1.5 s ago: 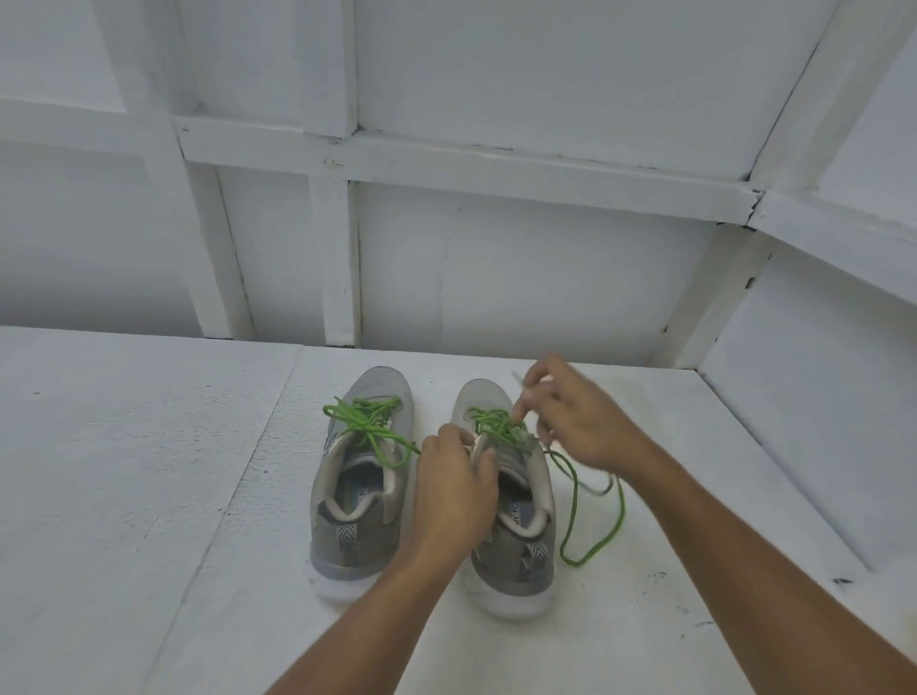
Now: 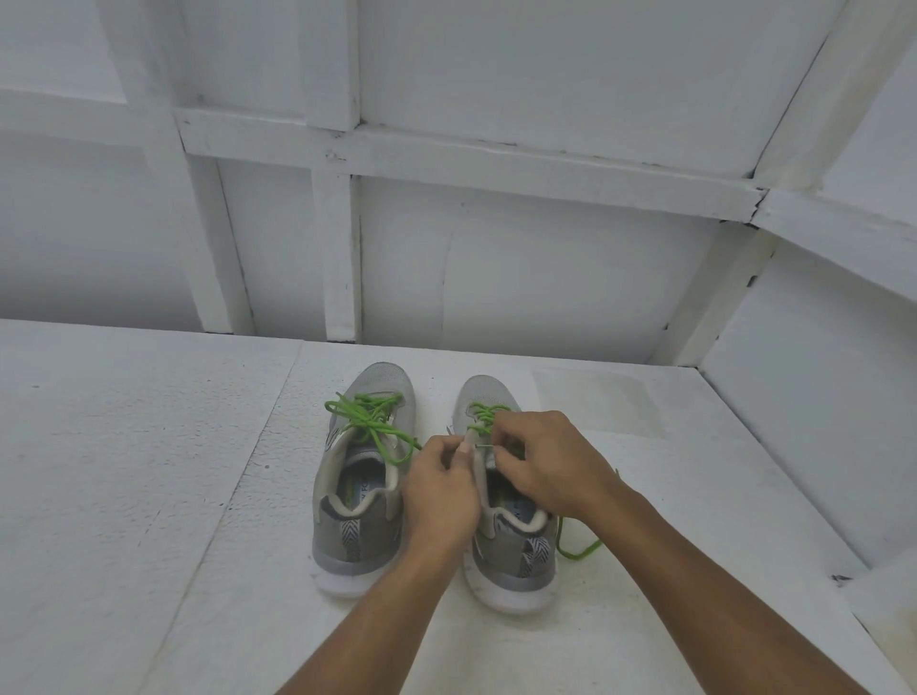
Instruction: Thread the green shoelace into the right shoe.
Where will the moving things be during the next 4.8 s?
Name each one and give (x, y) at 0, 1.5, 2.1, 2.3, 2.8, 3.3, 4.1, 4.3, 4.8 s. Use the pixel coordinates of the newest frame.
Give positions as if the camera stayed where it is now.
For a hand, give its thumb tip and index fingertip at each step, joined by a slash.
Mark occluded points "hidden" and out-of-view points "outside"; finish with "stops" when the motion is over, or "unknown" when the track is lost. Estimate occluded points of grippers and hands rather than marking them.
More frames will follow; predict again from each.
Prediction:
green shoelace: (487, 421) (485, 418) (488, 422) (503, 430) (505, 434) (499, 429) (497, 418) stops
left hand: (463, 442)/(476, 442) (466, 438)/(483, 443) (439, 417)/(454, 424) (405, 345)/(426, 355) (453, 438)/(437, 459) (408, 379)/(398, 407) (502, 362)/(509, 348) (501, 360)/(500, 368) (503, 397)/(496, 400)
right hand: (497, 446)/(502, 452) (491, 444)/(499, 449) (495, 453)/(495, 430) (560, 445)/(557, 423) (560, 466)/(555, 471) (571, 448)/(569, 459) (509, 374)/(494, 403) (518, 377)/(501, 388) (515, 392)/(506, 410)

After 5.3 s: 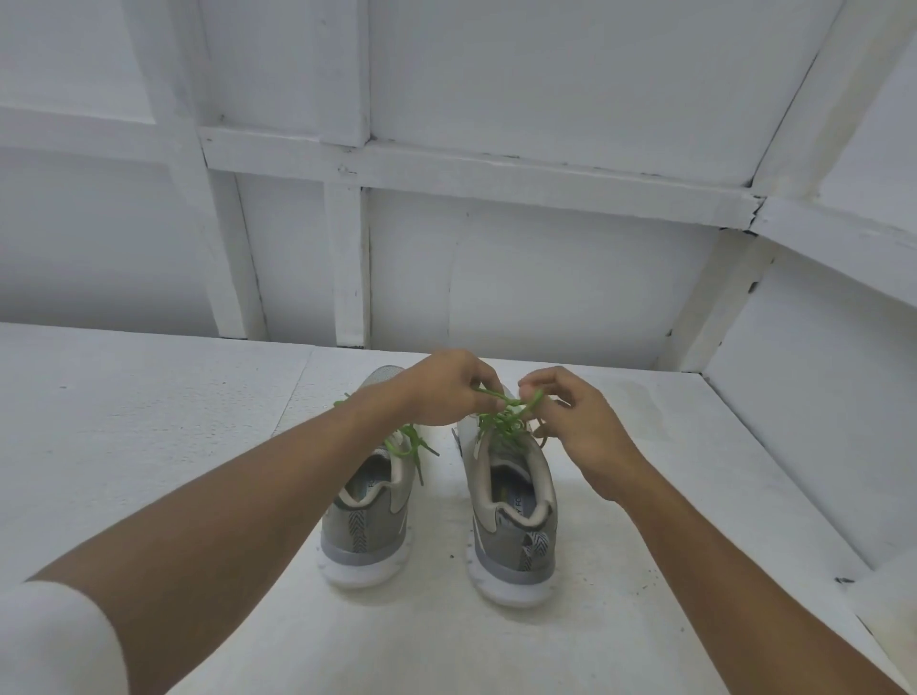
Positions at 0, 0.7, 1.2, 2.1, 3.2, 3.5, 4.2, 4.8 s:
left hand: (507, 397)/(501, 403) (465, 409)/(456, 398) (500, 405)/(460, 422) (462, 412)/(464, 423) (500, 380)/(502, 384) (507, 395)/(512, 387) (512, 422)/(504, 420) (504, 419)/(503, 419)
right hand: (520, 392)/(520, 395) (575, 434)/(582, 490) (538, 442)/(539, 440) (561, 457)/(557, 468) (509, 407)/(497, 408) (525, 399)/(505, 415) (525, 405)/(526, 406) (522, 445)/(511, 445)

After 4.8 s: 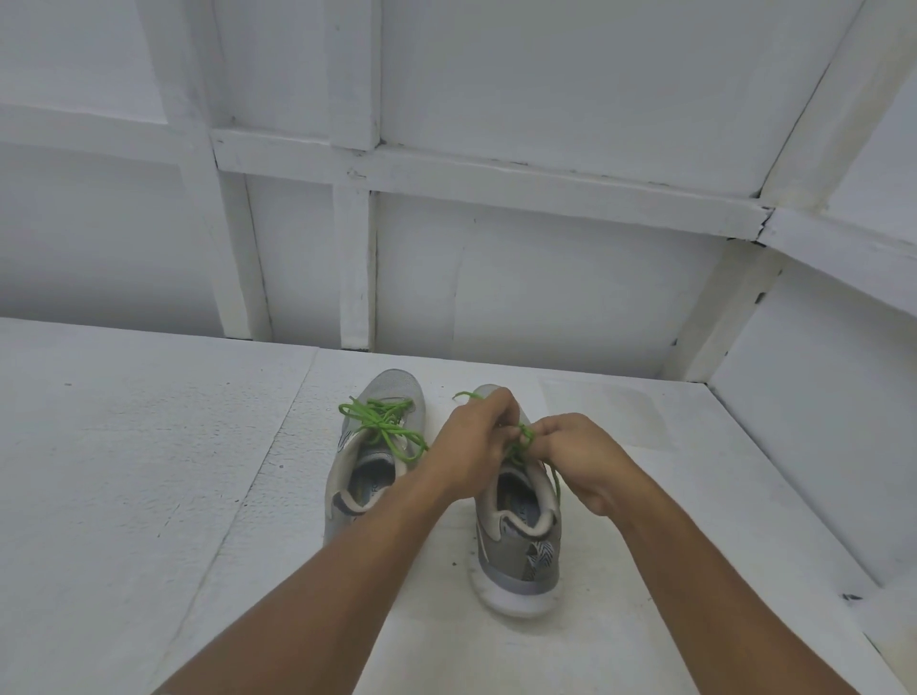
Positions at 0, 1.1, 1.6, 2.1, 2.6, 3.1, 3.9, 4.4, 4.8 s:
gray sneaker: (514, 499) (514, 499) (514, 499) (514, 499) (514, 499) (494, 484) (457, 473) (219, 602) outside
gray sneaker: (372, 476) (372, 476) (372, 476) (372, 476) (372, 476) (371, 462) (358, 469) outside hidden
green shoelace: (521, 436) (521, 442) (514, 438) (511, 439) (513, 439) (500, 433) (455, 422) (181, 552) outside
left hand: (509, 426)/(509, 426) (491, 412)/(499, 414) (467, 410)/(482, 415) (465, 418)/(473, 416) (442, 404)/(429, 409) (412, 518)/(388, 491) (405, 547)/(385, 526) outside unknown
right hand: (528, 453)/(516, 452) (538, 476)/(551, 487) (540, 486)/(545, 503) (552, 503)/(572, 526) (522, 492)/(529, 471) (461, 514)/(473, 486) (420, 546)/(427, 499) outside outside

